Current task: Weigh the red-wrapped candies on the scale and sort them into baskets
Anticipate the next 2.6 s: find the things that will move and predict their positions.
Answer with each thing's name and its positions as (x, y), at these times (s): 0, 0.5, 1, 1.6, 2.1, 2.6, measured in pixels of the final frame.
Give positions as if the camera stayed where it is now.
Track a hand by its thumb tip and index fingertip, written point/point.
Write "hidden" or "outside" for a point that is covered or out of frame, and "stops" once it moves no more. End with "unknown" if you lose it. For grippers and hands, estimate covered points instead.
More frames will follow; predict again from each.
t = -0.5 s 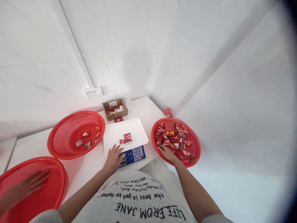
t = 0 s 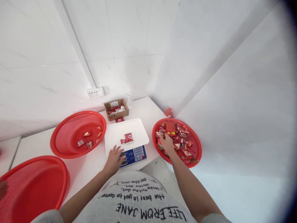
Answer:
handful of red-wrapped candies: (161, 134) (138, 138) (135, 137) stops
left hand: (123, 156)/(124, 151) (121, 158)/(122, 152) (122, 158)/(123, 152) (130, 149)/(130, 138) (127, 149)/(128, 140) (134, 145)/(136, 139)
right hand: (159, 134)/(159, 135) (139, 131)/(138, 130) (138, 130)/(138, 128) (154, 143)/(154, 138) (157, 147)/(157, 143) (157, 147)/(156, 143)

